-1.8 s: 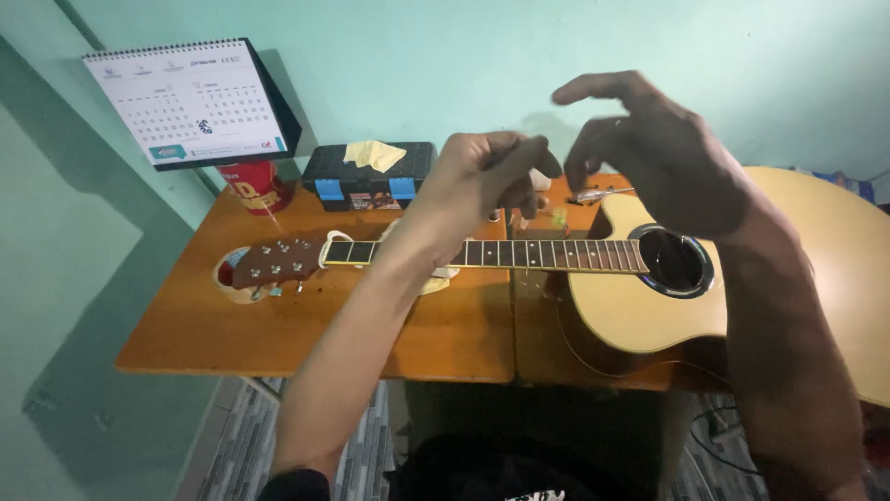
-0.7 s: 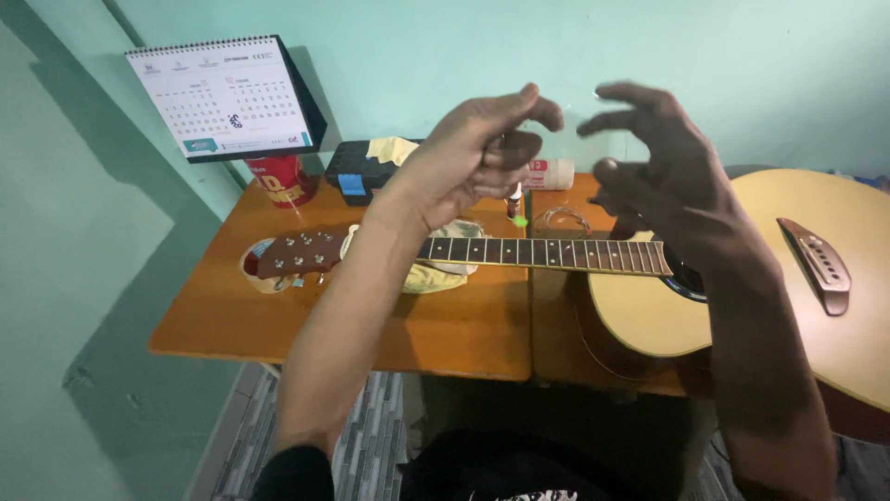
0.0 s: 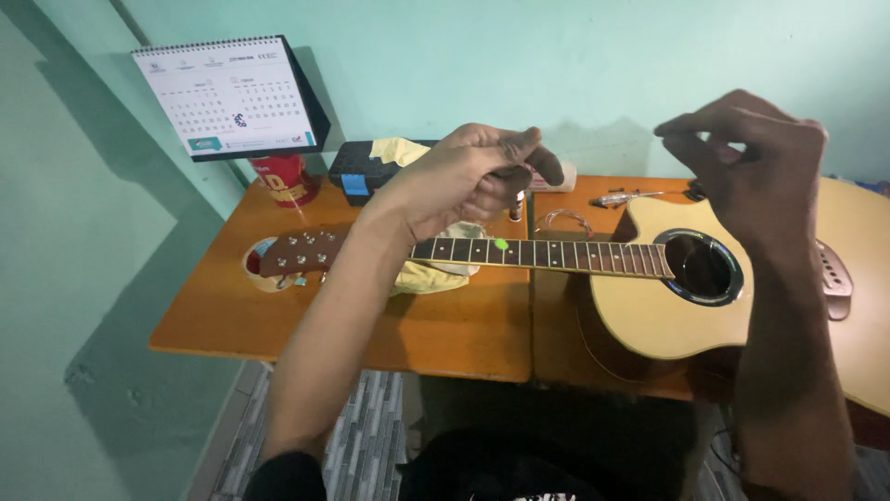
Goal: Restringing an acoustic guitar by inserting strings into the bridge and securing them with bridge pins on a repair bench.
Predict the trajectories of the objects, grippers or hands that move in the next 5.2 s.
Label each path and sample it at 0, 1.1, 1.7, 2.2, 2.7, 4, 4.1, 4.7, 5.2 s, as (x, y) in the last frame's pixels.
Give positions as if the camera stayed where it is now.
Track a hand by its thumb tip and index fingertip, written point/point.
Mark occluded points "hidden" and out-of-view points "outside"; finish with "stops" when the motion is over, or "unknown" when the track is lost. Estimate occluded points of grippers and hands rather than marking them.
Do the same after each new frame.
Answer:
thin guitar string with green tag: (545, 174) (552, 239) (539, 235) (525, 233) (532, 242) (531, 217) (534, 211) (589, 250) (563, 233)
left hand: (542, 141)/(561, 182) (553, 209)/(559, 238) (531, 216)/(540, 226) (520, 205)/(556, 204) (526, 191)/(551, 182) (524, 159)/(554, 132) (526, 152)/(553, 130) (591, 230)/(617, 262) (546, 202)/(577, 183)

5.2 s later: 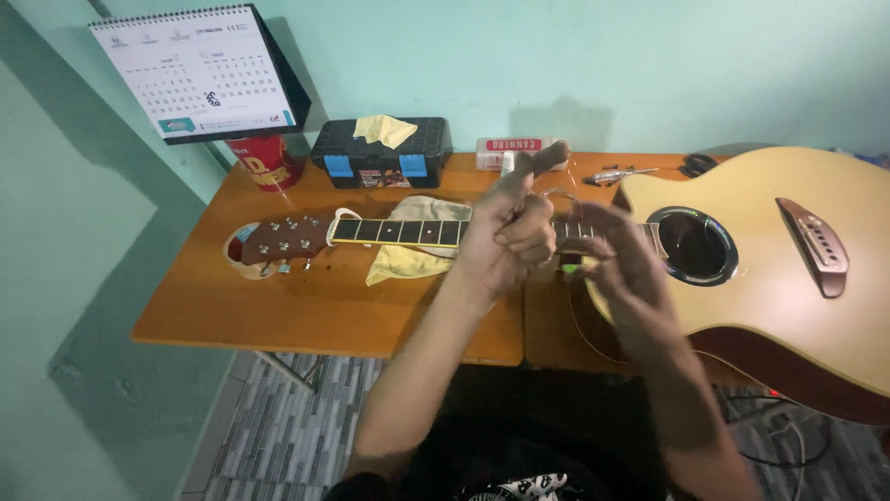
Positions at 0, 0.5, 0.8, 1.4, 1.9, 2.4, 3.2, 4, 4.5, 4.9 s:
thin guitar string with green tag: (553, 216) (552, 219) (558, 219) (570, 227) (579, 231) (558, 230) (573, 230) (567, 237) (589, 244) (568, 240)
left hand: (536, 184)/(568, 162) (505, 166)/(550, 180) (523, 172)/(540, 167) (545, 181)/(547, 196) (551, 195)/(572, 209) (520, 176)/(529, 184) (539, 193)/(558, 208) (516, 195)/(537, 201) (567, 217)/(589, 240) (528, 192)/(543, 202)
right hand: (610, 258)/(589, 199) (603, 213)/(588, 220) (618, 230)/(579, 193) (563, 242)/(571, 226) (594, 230)/(609, 196) (569, 255)/(567, 248) (586, 236)/(607, 200) (576, 252)/(601, 251) (604, 244)/(645, 189) (591, 260)/(599, 258)

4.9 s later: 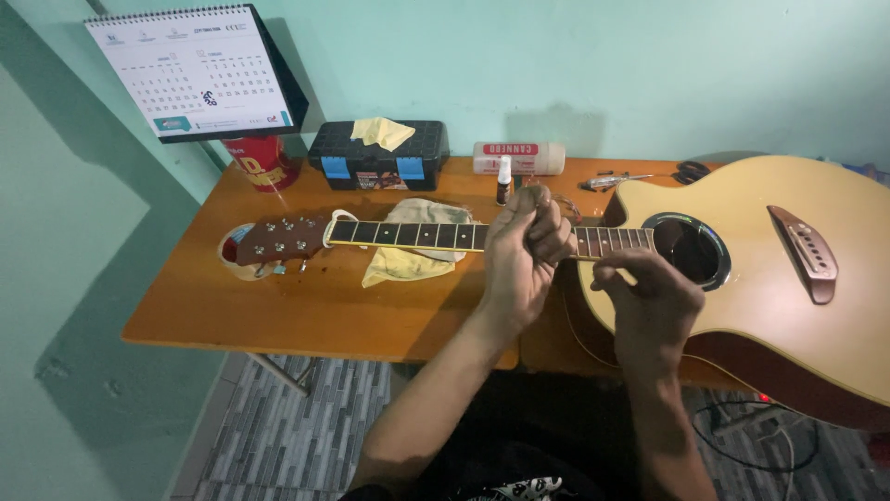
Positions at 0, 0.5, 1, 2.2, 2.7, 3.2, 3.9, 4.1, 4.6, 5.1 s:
thin guitar string with green tag: (567, 242) (581, 260) (575, 251) (598, 285) (601, 274) (600, 278) (584, 310) stops
left hand: (528, 194)/(543, 205) (546, 221)/(550, 221) (534, 218)/(552, 226) (563, 262)/(571, 246) (573, 262)/(588, 259) (561, 267)/(586, 277) (585, 286)/(584, 295) (573, 284)/(580, 291) (575, 294)/(580, 280) (568, 294)/(572, 289)
right hand: (590, 263)/(598, 261) (589, 269)/(615, 259) (594, 247)/(591, 244) (626, 295)/(643, 288) (633, 280)/(653, 241) (621, 277)/(627, 259) (604, 259)/(595, 257) (604, 260)/(597, 255) (606, 278)/(587, 276) (607, 284)/(609, 254)

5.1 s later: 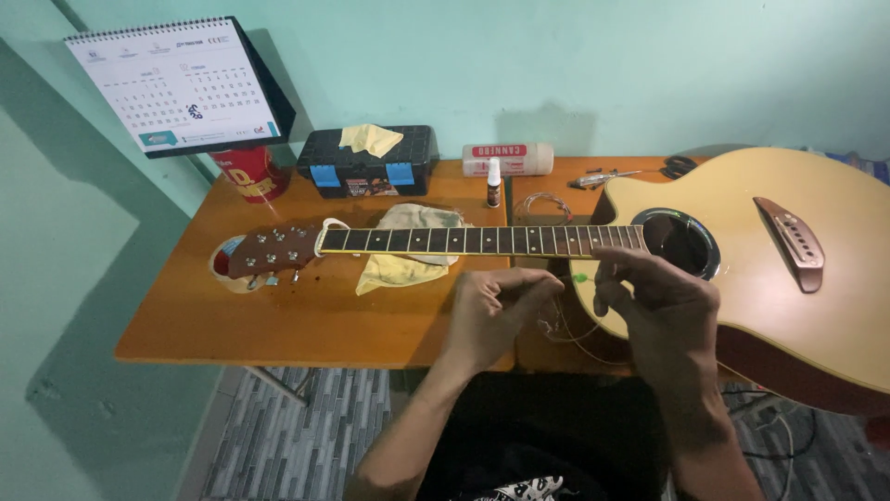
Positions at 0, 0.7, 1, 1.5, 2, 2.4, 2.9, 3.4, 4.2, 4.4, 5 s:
thin guitar string with green tag: (570, 309) (573, 308) (568, 310) (566, 323) (570, 313) (573, 320) (567, 310) (575, 304) (554, 279) (553, 281) (560, 290)
left hand: (560, 293)/(563, 287) (562, 296)/(570, 307) (561, 287)/(569, 308) (559, 291)/(555, 324) (567, 294)/(576, 296) (556, 296)/(572, 278) (547, 287)/(559, 265) (551, 268)/(561, 272) (535, 263)/(539, 238) (541, 262)/(550, 245) (542, 257)/(551, 253)
right hand: (597, 282)/(598, 251) (588, 274)/(577, 266) (585, 282)/(572, 273) (584, 291)/(568, 284) (583, 299)/(566, 286) (590, 285)/(599, 272) (586, 312)/(595, 262) (567, 294)/(564, 289) (571, 265)/(564, 251) (561, 271)/(553, 245) (569, 261)/(579, 240)

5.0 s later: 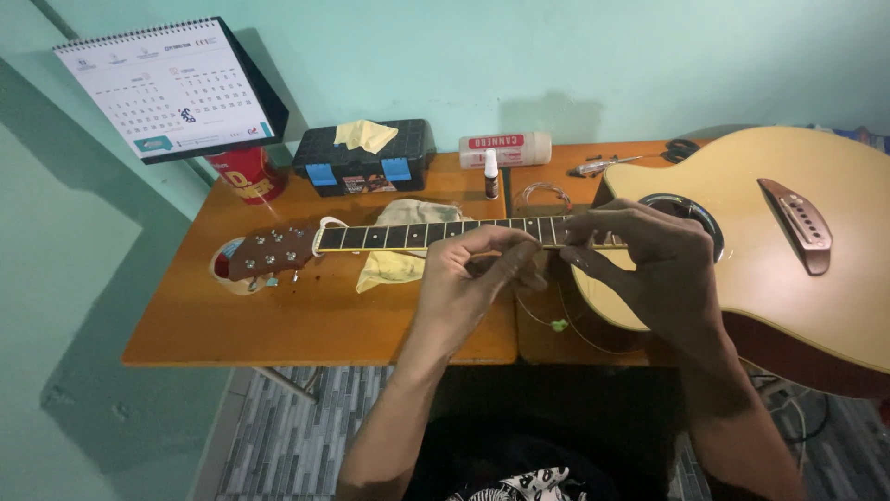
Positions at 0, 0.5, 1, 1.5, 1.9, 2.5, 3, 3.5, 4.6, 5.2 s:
thin guitar string with green tag: (551, 285) (551, 293) (538, 303) (535, 300) (538, 292) (533, 296) (535, 290) (535, 292) (530, 305) (528, 312)
left hand: (531, 253)/(540, 248) (540, 263)/(550, 253) (528, 278)/(536, 275) (534, 281)/(533, 279) (535, 273)/(536, 269) (536, 284)/(535, 272) (532, 272)/(540, 258) (540, 273)/(540, 259) (534, 289)/(538, 282) (533, 291)/(535, 284)
right hand: (560, 255)/(568, 234) (559, 254)/(555, 251) (548, 272)/(545, 273) (547, 285)/(543, 285) (550, 262)/(532, 240) (537, 275)/(532, 263) (557, 262)/(548, 258) (554, 265)/(549, 263) (552, 285)/(549, 282) (547, 277)/(548, 279)

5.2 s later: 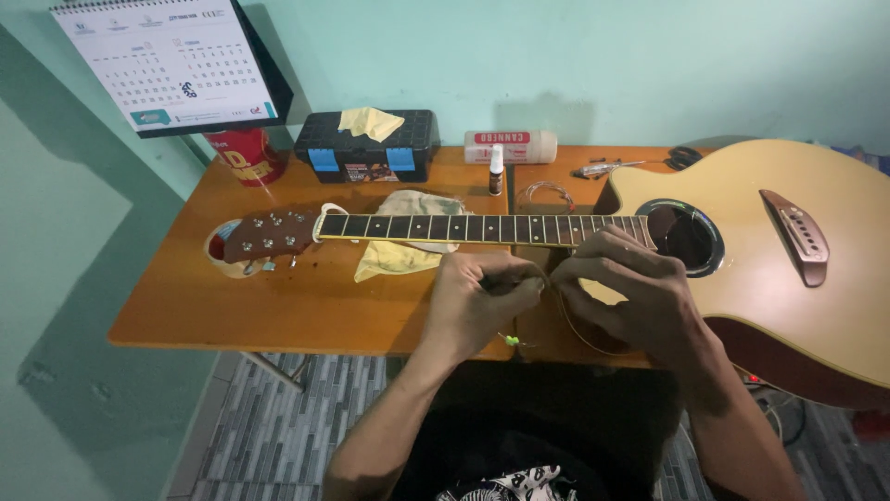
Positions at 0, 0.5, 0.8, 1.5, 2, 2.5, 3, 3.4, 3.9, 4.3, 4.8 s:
thin guitar string with green tag: (537, 309) (537, 310) (541, 291) (553, 292) (551, 297) (555, 305) (554, 299) (544, 299) (560, 290) (556, 288) (563, 287)
left hand: (542, 288)/(545, 281) (546, 295)/(552, 286) (539, 267)/(543, 260) (558, 272)/(552, 259) (550, 262)/(557, 252) (563, 273)/(570, 267) (567, 277)/(570, 268) (561, 287)/(564, 278) (574, 280)/(572, 272) (558, 276)/(561, 271) (565, 271)/(568, 264)
right hand: (558, 274)/(560, 277) (559, 286)/(552, 281) (559, 276)/(551, 259) (573, 262)/(584, 248) (576, 256)/(560, 250) (569, 253)/(553, 254) (567, 266)/(560, 276) (566, 291)/(565, 284) (599, 270)/(577, 266) (575, 299)/(562, 300) (599, 266)/(590, 271)

